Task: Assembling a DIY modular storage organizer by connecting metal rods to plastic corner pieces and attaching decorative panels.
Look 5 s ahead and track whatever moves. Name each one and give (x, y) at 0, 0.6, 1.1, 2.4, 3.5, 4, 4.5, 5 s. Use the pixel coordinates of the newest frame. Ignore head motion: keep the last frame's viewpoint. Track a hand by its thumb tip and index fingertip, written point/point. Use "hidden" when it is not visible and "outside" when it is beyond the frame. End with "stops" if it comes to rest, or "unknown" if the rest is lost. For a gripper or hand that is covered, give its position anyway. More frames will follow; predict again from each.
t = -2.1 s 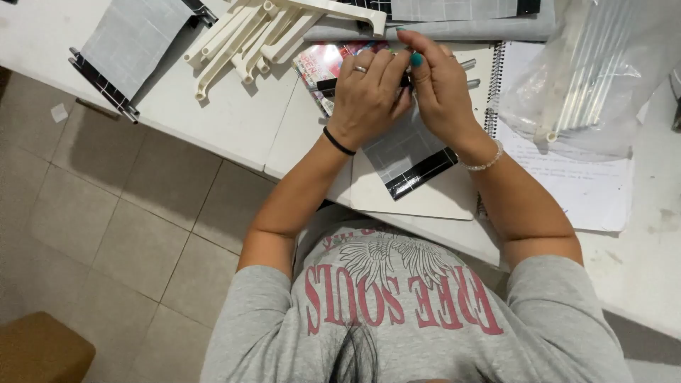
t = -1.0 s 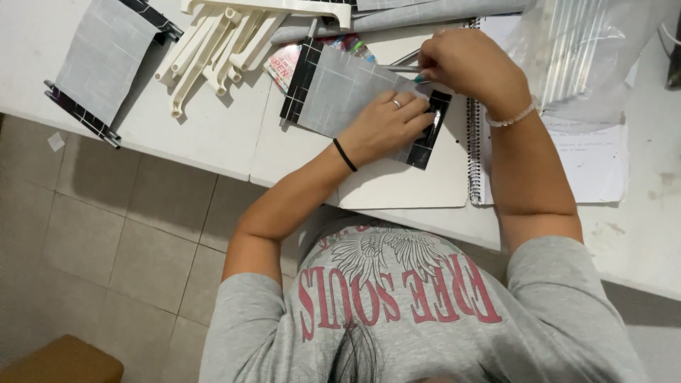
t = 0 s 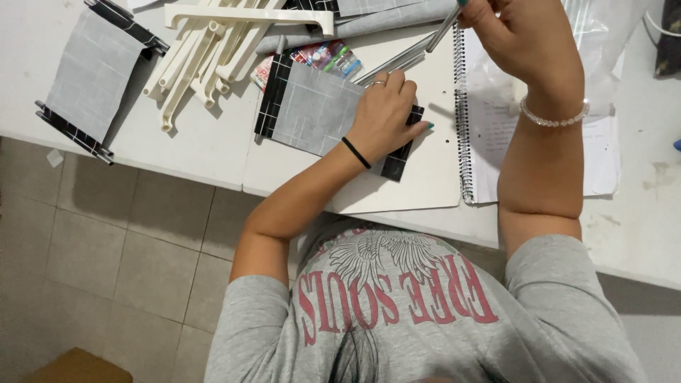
gray fabric panel with black ends: (332, 114) (328, 121) (326, 125) (348, 100) (350, 103) (349, 103) (352, 102) (350, 91)
metal rod: (269, 90) (264, 96) (258, 125) (291, 135) stops
metal rod: (449, 21) (446, 20) (452, 13) (450, 50) (450, 49) (450, 49) (450, 49) (458, 40)
left hand: (427, 127)/(405, 100) (418, 127)/(405, 104) (405, 81)/(389, 79) (324, 18)/(327, 13) (329, 19)/(334, 16) (329, 20)/(333, 17) (326, 20)/(329, 16) (310, 20)/(311, 17)
right hand: outside/(468, 25) outside/(462, 26) outside/(465, 12) (435, 58)/(426, 52) (432, 57)/(424, 52) (430, 59)/(424, 53) (433, 52)/(427, 47) (445, 40)/(454, 33)

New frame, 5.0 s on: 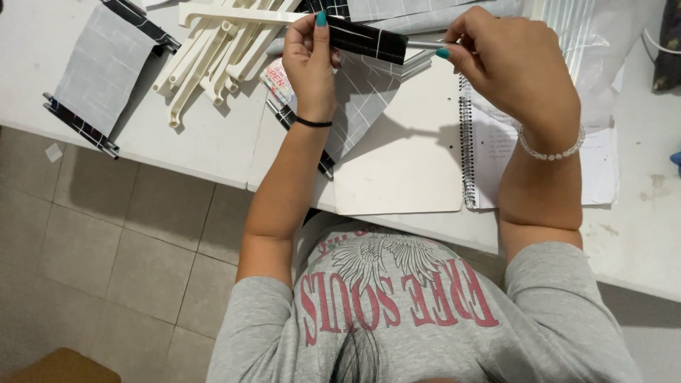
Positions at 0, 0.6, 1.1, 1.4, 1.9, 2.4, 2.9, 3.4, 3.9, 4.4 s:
gray fabric panel with black ends: (356, 94) (358, 95) (361, 93) (359, 98) (360, 104) (359, 104) (357, 103) (343, 100) (326, 102) (317, 101)
metal rod: (463, 48) (467, 52) (472, 46) (470, 48) (474, 52) (467, 62) (471, 54) (430, 75) (404, 77) (380, 68)
left hand: (321, 23)/(321, 20) (322, 24)/(321, 22) (331, 27)/(320, 25) (381, 42)/(365, 26) (392, 60)/(397, 57) (388, 56)/(394, 54) (392, 64)/(389, 52) (394, 67)/(398, 60) (395, 67)/(401, 72) (398, 68)/(397, 79)
right hand: (451, 47)/(460, 41) (457, 49)/(460, 49) (458, 46)/(464, 40) (452, 51)/(455, 45) (442, 56)/(445, 48) (445, 61)/(437, 50) (452, 60)/(437, 54) (415, 79)/(417, 61) (409, 89)/(400, 40) (381, 106)/(377, 21)

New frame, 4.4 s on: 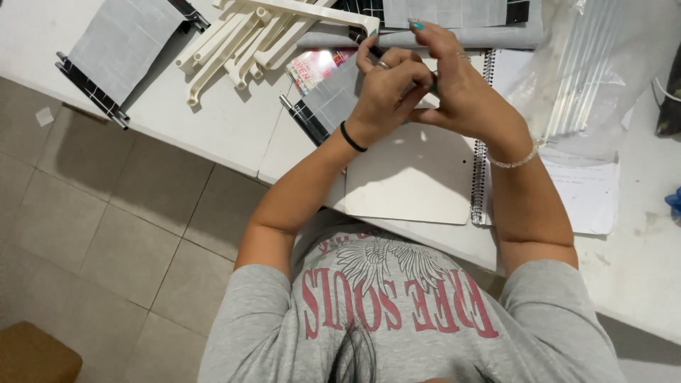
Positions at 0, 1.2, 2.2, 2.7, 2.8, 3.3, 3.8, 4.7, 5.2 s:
gray fabric panel with black ends: (343, 100) (334, 105) (351, 103) (318, 99) (321, 101) (313, 111) (192, 83) (125, 37) (124, 35)
metal rod: (311, 134) (305, 142) (301, 171) (234, 149) (240, 148) (223, 145) (111, 135) (86, 86) (69, 84)
metal rod: (410, 77) (387, 74) (403, 41) (410, 65) (409, 72) (396, 74) (270, 28) outside outside
white plastic connector bar: (303, 10) (303, 10) (303, 10) (303, 10) (303, 10) (303, 10) (286, 0) outside (305, 9)
left hand: (426, 79)/(424, 89) (410, 62)/(412, 61) (299, 132)/(270, 126) (234, 124)/(212, 105) (243, 125)/(227, 108) (232, 135)/(230, 119) (110, 110)/(60, 96) (92, 59)/(45, 49) (138, 87)/(99, 71)
right hand: (404, 113)/(418, 30) (404, 88)/(400, 33) (420, 61)/(418, 51) (399, 85)/(393, 81) (403, 92)/(392, 88) (400, 98)/(397, 89) (282, 44)/(269, 24) (176, 24)/outside (198, 0)/outside

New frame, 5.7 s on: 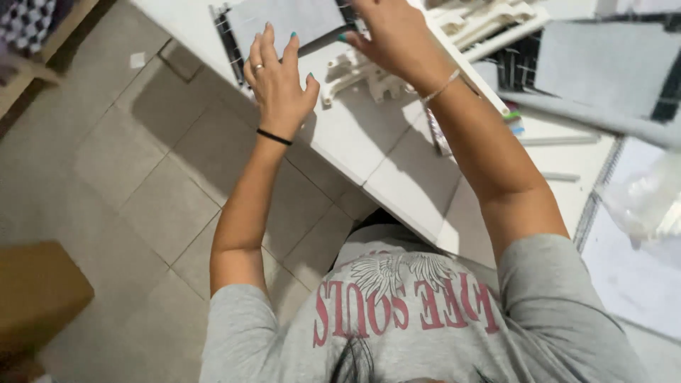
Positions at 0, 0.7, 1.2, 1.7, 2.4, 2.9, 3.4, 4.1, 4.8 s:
gray fabric panel with black ends: (602, 66) (602, 66) (592, 78) (628, 119) (541, 193) (498, 185) (545, 183) (552, 163) (555, 166)
metal rod: (553, 140) (553, 140) (542, 162) (544, 168) outside outside outside outside outside
metal rod: (555, 177) (555, 177) (584, 189) (589, 193) outside outside outside outside outside
left hand: (306, 74)/(295, 38) (522, 115)/(548, 98) (529, 75)/(531, 90) (539, 127)/(556, 134) (495, 226)/(497, 208) (572, 200)/(578, 171) (623, 193)/(641, 199) (636, 190)/(644, 199) (631, 193)/(648, 203)
right hand: (348, 39)/outside (541, 177)/(549, 163) (536, 164)/(542, 160) (534, 175)/(537, 165) outside outside outside outside outside

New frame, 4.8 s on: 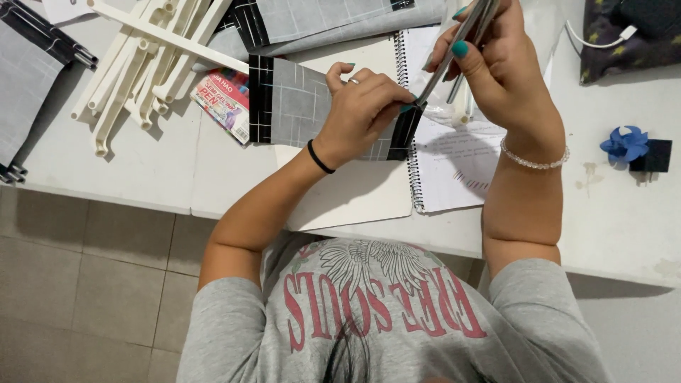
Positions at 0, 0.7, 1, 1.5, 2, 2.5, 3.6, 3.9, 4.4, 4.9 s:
gray fabric panel with black ends: (321, 109) (328, 116) (340, 124) (339, 123) (340, 123) (340, 122) (391, 110) stops
metal rod: (452, 53) (449, 54) (421, 46) (405, 84) (401, 108) (401, 99) (458, 135) (445, 142) (444, 163) (443, 164)
metal rod: (470, 53) (464, 57) (435, 46) (432, 50) (427, 50) (420, 51) (383, 32) (381, 24) stops
left hand: (395, 99)/(408, 102) (395, 103)/(404, 97) (396, 92)/(397, 85) (385, 81)/(380, 75) (381, 74)/(371, 68) (385, 74)/(375, 60) (331, 79)/(331, 87) (334, 83)/(328, 90) (337, 80)/(334, 81) (337, 77)/(335, 78)
right hand: (459, 40)/(465, 29) (450, 52)/(456, 38) (423, 62)/(431, 19) (408, 64)/(408, 36) (404, 67)/(398, 45) (399, 58)/(406, 65) (414, 9)/outside outside outside outside

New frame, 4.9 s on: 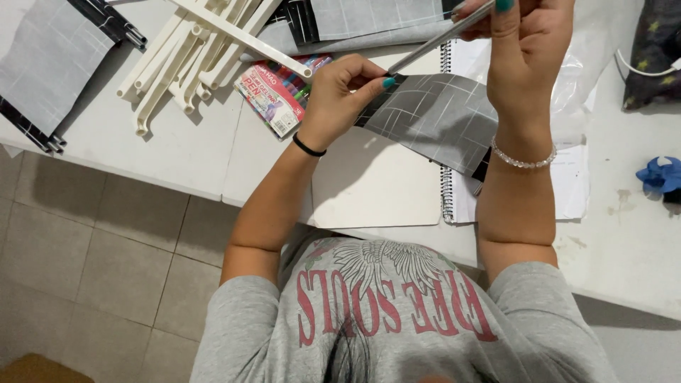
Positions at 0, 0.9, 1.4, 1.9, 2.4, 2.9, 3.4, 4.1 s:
gray fabric panel with black ends: (434, 117) (435, 118) (433, 120) (435, 125) (436, 126) (430, 123) (425, 127) (337, 111)
metal rod: (484, 176) hidden hidden hidden (519, 139) (512, 139) (493, 155) (439, 88)
metal rod: (452, 32) (455, 34) (474, 37) (464, 36) (426, 37) (371, 99) (356, 107) (231, 132)
left hand: (387, 80)/(384, 80) (383, 86)/(378, 60) (388, 79)/(388, 69) (392, 84)/(391, 73) (398, 86)/(397, 75) (389, 78)/(387, 62) (362, 71)/(379, 64) (250, 105)/(260, 83)
right hand: outside outside (496, 16)/(501, 15) (487, 13)/outside (422, 27)/(448, 1) (397, 54)/(393, 46) (473, 15)/(474, 17) (430, 93)/(445, 86)

